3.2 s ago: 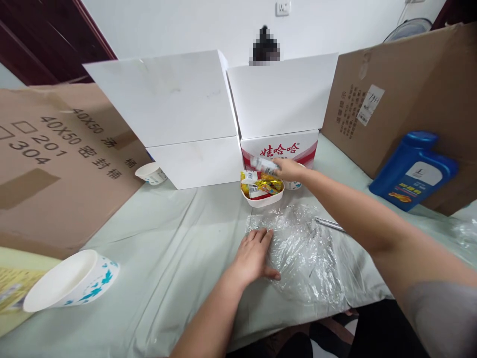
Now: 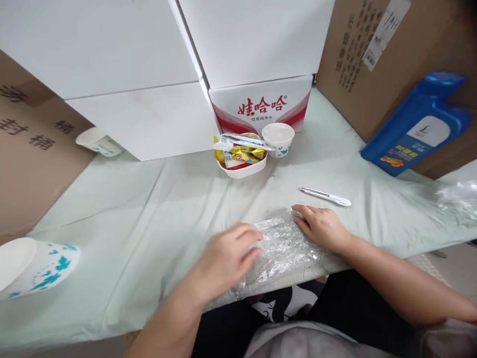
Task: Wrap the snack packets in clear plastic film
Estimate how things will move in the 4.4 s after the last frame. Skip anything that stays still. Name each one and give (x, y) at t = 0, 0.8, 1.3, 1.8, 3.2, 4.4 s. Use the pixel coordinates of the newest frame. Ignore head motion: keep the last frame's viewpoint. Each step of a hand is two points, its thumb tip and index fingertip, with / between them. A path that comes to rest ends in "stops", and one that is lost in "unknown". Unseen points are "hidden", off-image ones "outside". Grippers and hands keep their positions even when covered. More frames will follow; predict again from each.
clear plastic film sheet: (279, 249) (283, 229) (274, 226) (277, 220) (272, 230) (272, 211)
left hand: (255, 247)/(261, 237) (251, 235)/(252, 224) (234, 256)/(236, 262) (234, 221)/(234, 217) (254, 258)/(264, 260) (272, 235)/(274, 211)
right hand: (297, 218)/(292, 209) (316, 199)/(312, 191) (325, 235)/(322, 239) (314, 206)/(314, 202) (280, 220)/(273, 213) (271, 198)/(272, 195)

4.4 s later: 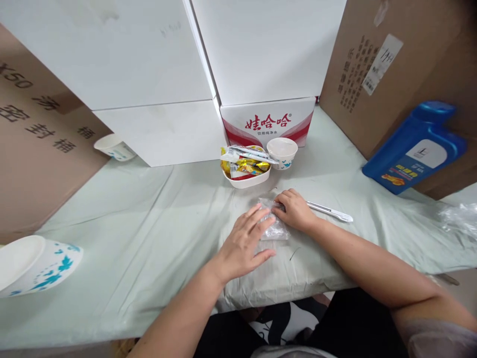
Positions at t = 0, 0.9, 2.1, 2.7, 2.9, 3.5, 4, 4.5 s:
clear plastic film sheet: (273, 223) (268, 214) (265, 224) hidden hidden hidden hidden hidden
small white paper cup with teal print: (282, 152) (282, 152) (282, 152) (278, 152) (287, 153) (319, 125) (318, 115) (318, 115)
left hand: (272, 247)/(276, 223) (261, 238)/(266, 241) (257, 233)/(260, 231) (253, 242)/(258, 230) (251, 244)/(259, 230) (253, 244)/(260, 229) stops
right hand: (272, 209)/(274, 206) (277, 248)/(274, 242) (273, 230)/(262, 229) (274, 153)/(274, 148) (286, 161)/(284, 158) (320, 144)/(320, 128) (269, 173)/(263, 162) (281, 169)/(279, 150)

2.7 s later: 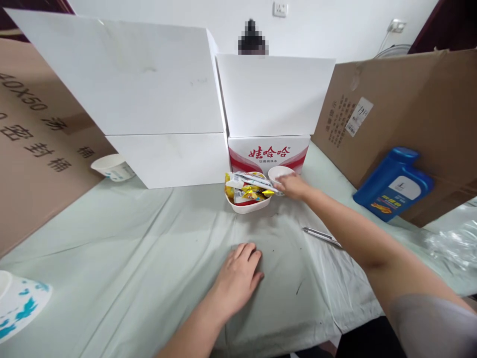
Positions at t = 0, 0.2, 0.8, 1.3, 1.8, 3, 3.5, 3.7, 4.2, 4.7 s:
white tub of yellow snack packets: (248, 195) (248, 195) (248, 195) (248, 194) (250, 192) (250, 192) (288, 193) (317, 194) (323, 179) (320, 163)
small white paper cup with teal print: (280, 179) (288, 180) (315, 157) (314, 148) stops
left hand: (257, 273)/(262, 259) (255, 275)/(262, 259) (256, 275)/(263, 258) (257, 275)/(264, 260) (259, 277)/(266, 260) (258, 281)/(265, 259) (256, 276)/(264, 259) (258, 276)/(265, 258) (257, 278)/(265, 258) (256, 282)/(264, 260)
right hand: (276, 180)/(276, 175) (286, 187)/(284, 184) (316, 173)/(315, 159) (271, 198)/(265, 187) (281, 194)/(278, 177) (260, 176)/(262, 173) (308, 191)/(311, 190) (337, 196)/(338, 199) (342, 183)/(347, 183) (332, 163)/(337, 163)

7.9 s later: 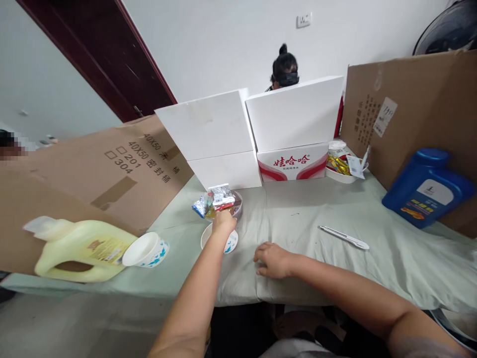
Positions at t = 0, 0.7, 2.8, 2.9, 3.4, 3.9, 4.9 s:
white paper bowl with teal print: (219, 239) (279, 200) (307, 199) stops
clear plastic bowl: (226, 206) (229, 208) (235, 205) (240, 200) (266, 190) (275, 189) (277, 188)
bunch of assorted snack packets: (214, 201) (221, 203) hidden (216, 229) stops
left hand: (236, 219)/(232, 214) (302, 206)/(302, 195) unknown
right hand: (258, 274)/(255, 264) (275, 308)/(269, 294) (240, 202)/(240, 200) (248, 198)/(248, 196) (273, 184)/(277, 184) (285, 191)/(292, 184) (346, 241)/(342, 238)

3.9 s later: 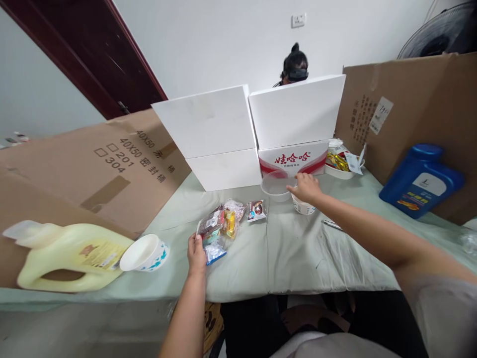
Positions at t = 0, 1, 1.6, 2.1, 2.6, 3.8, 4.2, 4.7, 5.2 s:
brown and white snack packet: (257, 210) (257, 209) (286, 229) (289, 230) (295, 235) (298, 222) (298, 226) (300, 226) (299, 231)
clear plastic film wrapper: (257, 210) (258, 209) (287, 228) (289, 229) (295, 234) (294, 223) (296, 227) (306, 227) (298, 237)
white utility knife: (332, 225) (343, 228) (326, 214) (328, 220) (339, 218) stops
left hand: (197, 235)/(199, 234) (265, 217)/(265, 206) (278, 217)/(278, 211) (288, 227)/(286, 217) (296, 242)/(297, 220) (279, 220)/(278, 212) (274, 215)/(274, 214) (286, 223)/(289, 213) (291, 245)/(295, 246)
right hand: (289, 188)/(295, 181) (349, 233)/(345, 231) (329, 220)/(326, 217) (326, 222)/(325, 220) (309, 228)/(300, 226) (318, 214)/(314, 208) (317, 213)/(314, 214) (321, 208)/(319, 205) (310, 220)/(306, 218)

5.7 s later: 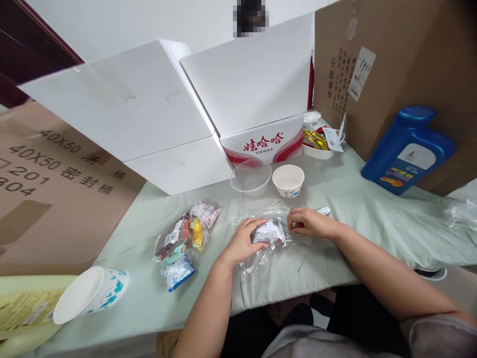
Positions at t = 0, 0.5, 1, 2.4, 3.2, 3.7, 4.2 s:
brown and white snack packet: (268, 234) (260, 222) (238, 174) (259, 177) stops
clear plastic film wrapper: (270, 244) (269, 241) (272, 244) (278, 251) (270, 253) (274, 257) (271, 264)
left hand: (266, 244)/(268, 222) (259, 235)/(259, 212) (241, 188)/(229, 171) (276, 263)/(272, 232) (240, 291)/(245, 293) (248, 276)/(256, 272) (237, 281)/(237, 266)
right hand: (292, 232)/(290, 232) (299, 243)/(298, 247) (300, 265)/(297, 268) (287, 233)/(281, 216) (313, 308)/(293, 282) (314, 261)/(309, 267) (302, 252)/(303, 251)

